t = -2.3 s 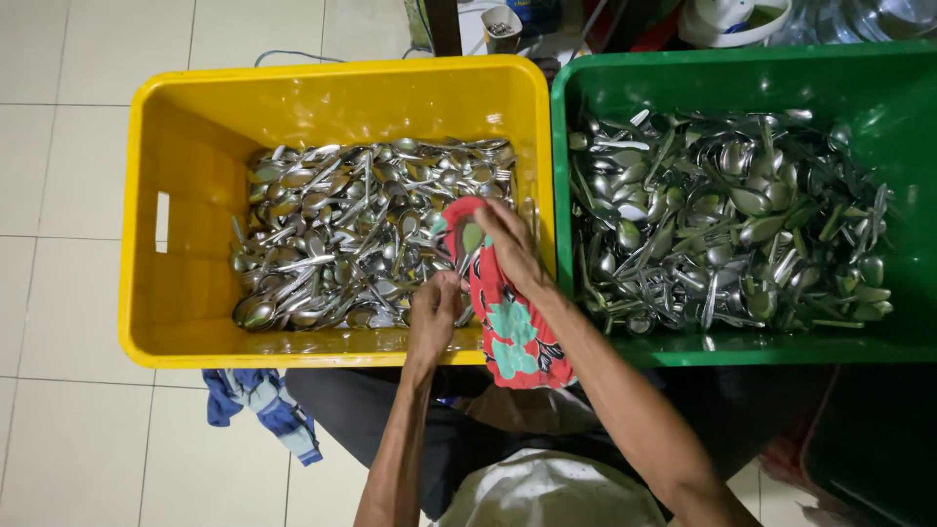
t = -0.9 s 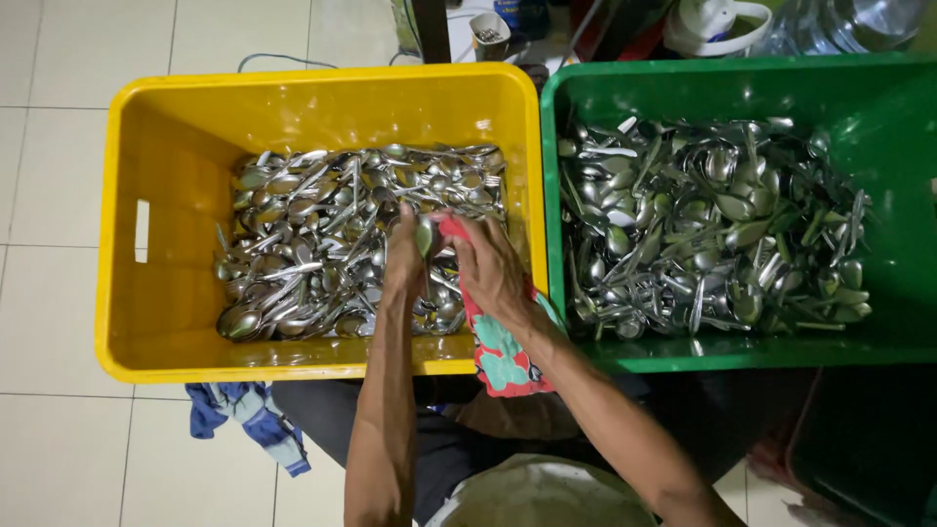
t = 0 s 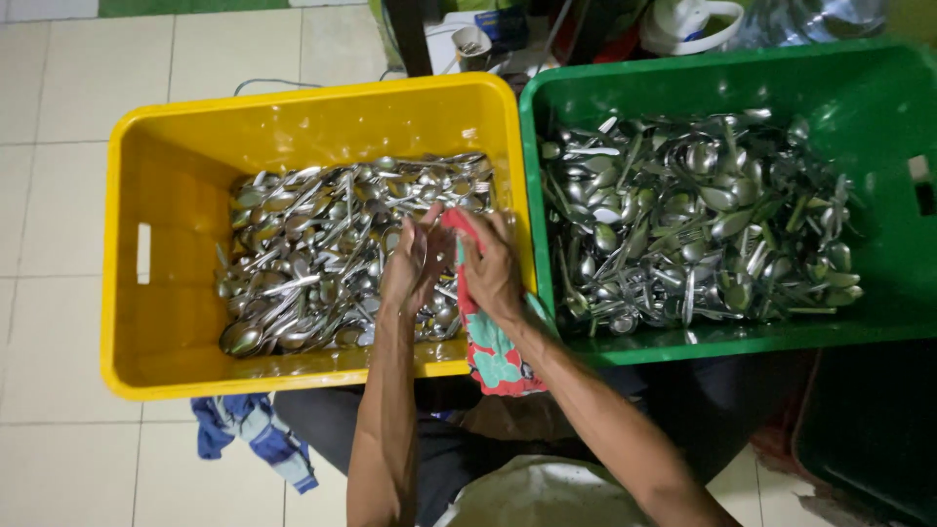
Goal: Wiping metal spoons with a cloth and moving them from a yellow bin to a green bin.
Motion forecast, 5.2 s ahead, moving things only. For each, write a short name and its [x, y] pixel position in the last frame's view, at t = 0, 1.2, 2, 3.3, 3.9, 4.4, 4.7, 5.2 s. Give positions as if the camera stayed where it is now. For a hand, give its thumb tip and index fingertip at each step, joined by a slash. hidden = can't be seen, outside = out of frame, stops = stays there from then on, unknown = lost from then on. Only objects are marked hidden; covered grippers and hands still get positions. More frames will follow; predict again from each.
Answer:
metal spoons: [426, 246] [445, 245] [433, 248] [436, 245] [421, 247] [431, 260] stops
left hand: [405, 214]/[439, 202] [429, 215]/[456, 207] [418, 203]/[444, 210] [424, 220]/[433, 203] [386, 219]/[403, 203] [426, 231]/[454, 227] [426, 245]/[436, 243] [414, 239]/[433, 223]
right hand: [465, 239]/[457, 211] [448, 249]/[448, 259] [441, 242]/[437, 233] [467, 227]/[467, 219] [434, 249]/[438, 255] [431, 260]/[420, 243] [448, 246]/[445, 235] [443, 256]/[446, 234]

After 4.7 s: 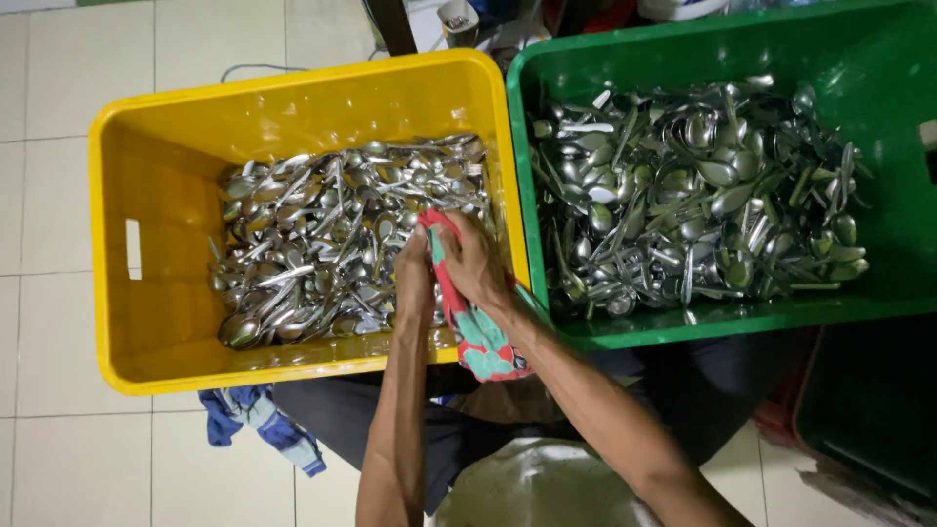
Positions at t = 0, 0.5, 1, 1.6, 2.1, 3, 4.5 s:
red floral cloth: [477, 325] [478, 326] [485, 350] [489, 355] [489, 353] [496, 347] [495, 296]
metal spoon: hidden hidden hidden hidden hidden [370, 192] [411, 173]
left hand: [419, 229]/[431, 227] [404, 225]/[424, 207] [382, 224]/[409, 219] [363, 173]/[375, 168] [379, 248]/[368, 245] [383, 206]/[373, 205] [395, 168]/[398, 182]
right hand: [440, 230]/[437, 219] [436, 240]/[439, 217] [423, 289]/[416, 286] [434, 317]/[448, 324] [438, 315]/[451, 318] [451, 300]/[462, 306] [441, 146]/[438, 133]

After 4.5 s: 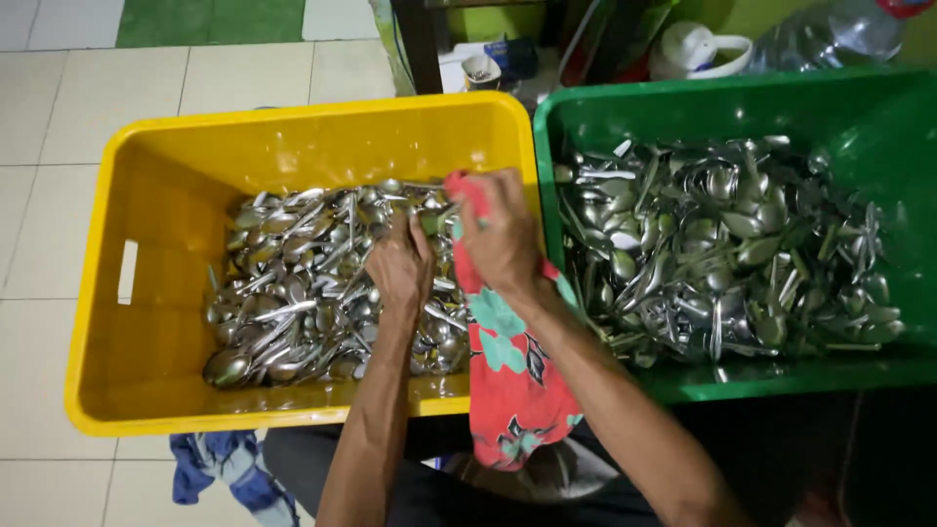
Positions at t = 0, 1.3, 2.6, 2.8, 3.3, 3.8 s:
metal spoon: [430, 224] [409, 234] [418, 207] [406, 211] [437, 233] [438, 232]
left hand: [414, 218]/[415, 232] [411, 222]/[396, 253] [437, 216]/[455, 208] [418, 223]/[443, 217] [443, 255]/[450, 257] [433, 245]/[446, 255]
right hand: [462, 200]/[461, 188] [448, 223]/[435, 212] [445, 238]/[438, 222] [438, 250]/[436, 242] [443, 237]/[439, 227] [445, 240]/[446, 236]

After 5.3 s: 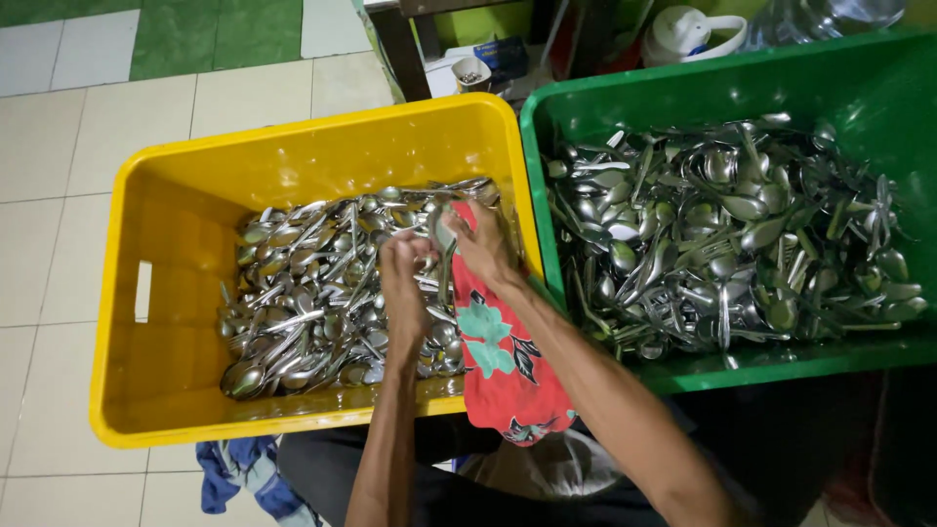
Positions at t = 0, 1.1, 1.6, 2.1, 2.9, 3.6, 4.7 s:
red floral cloth: [498, 340] [501, 376] [498, 351] [499, 359] [497, 363] [494, 358] [497, 367]
metal spoon: [444, 242] [373, 245] [408, 243] [401, 232] [402, 233] [423, 257] [416, 249]
left hand: [402, 243]/[412, 234] [342, 237]/[360, 237] [391, 233]/[383, 233] [368, 229]/[382, 232] [371, 214]/[386, 190] [416, 246]/[433, 244] [393, 215]/[437, 206]
right hand: [450, 217]/[449, 218] [419, 302]/[412, 288] [465, 217]/[456, 202] [429, 259]/[439, 246] [428, 270]/[427, 276] [432, 235]/[425, 227] [424, 248]/[416, 244]

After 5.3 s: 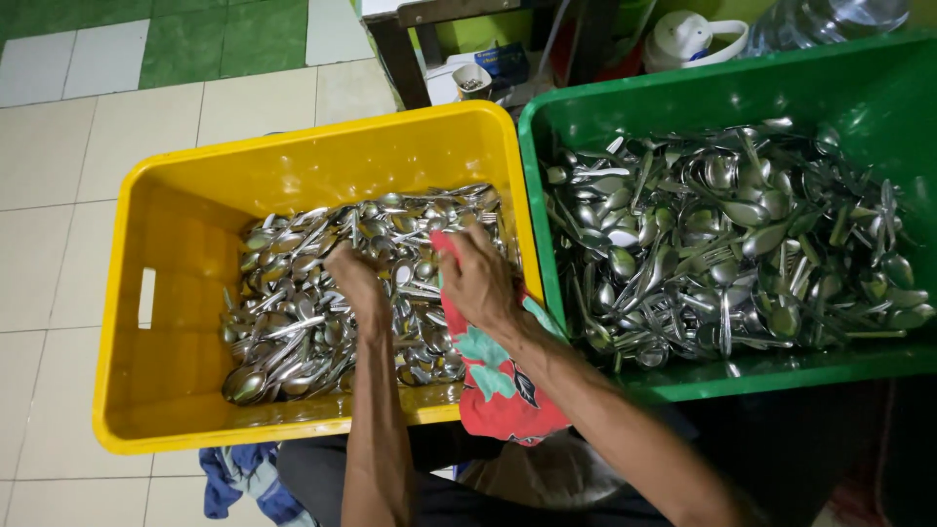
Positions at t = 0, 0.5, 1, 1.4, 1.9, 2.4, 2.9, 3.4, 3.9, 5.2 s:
red floral cloth: [495, 366] [501, 375] [498, 366] [497, 367] [496, 360] [506, 378] [496, 388] [495, 375] [500, 382] [494, 368]
metal spoon: [404, 254] [391, 254] [401, 241] [401, 240] [439, 251] [414, 250] [511, 212] [738, 198] stops
metal spoons: hidden hidden hidden hidden hidden hidden hidden hidden [381, 249] [402, 249]
left hand: [354, 244]/[368, 257] [362, 220]/[370, 246] [365, 223]/[381, 202] [372, 222]/[387, 208] [430, 237]/[434, 233] [409, 236]/[422, 241] [399, 184]/[436, 159] [331, 240]/[331, 238] [398, 272]/[399, 265] [399, 250]/[407, 254]
right hand: [448, 255]/[447, 249] [423, 266]/[423, 245] [425, 272]/[426, 271] [439, 251]/[429, 247] [454, 245]/[447, 247] [435, 282]/[428, 274] [447, 342]/[441, 304] [448, 303]/[452, 294] [447, 309]/[451, 304] [433, 253]/[429, 241]

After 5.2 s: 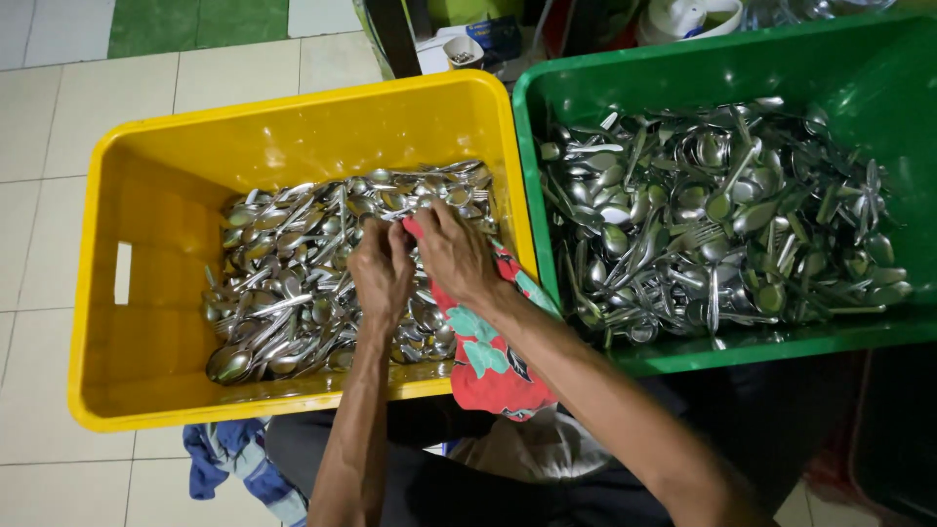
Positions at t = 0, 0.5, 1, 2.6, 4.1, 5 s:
red floral cloth: [488, 348] [487, 351] [492, 327] [491, 346] [484, 324] [485, 358]
metal spoons: [395, 227] [396, 238] [416, 251] [358, 234] [412, 236] [369, 229]
left hand: [392, 228]/[400, 233] [384, 230]/[392, 234] [384, 230]/[389, 240] [328, 215]/[364, 197] [392, 216]/[410, 189] [348, 224]/[353, 215]
right hand: [427, 232]/[423, 220] [430, 237]/[427, 225] [423, 215]/[428, 215] [431, 257]/[431, 243] [460, 200]/[467, 201] [406, 295]/[419, 307]

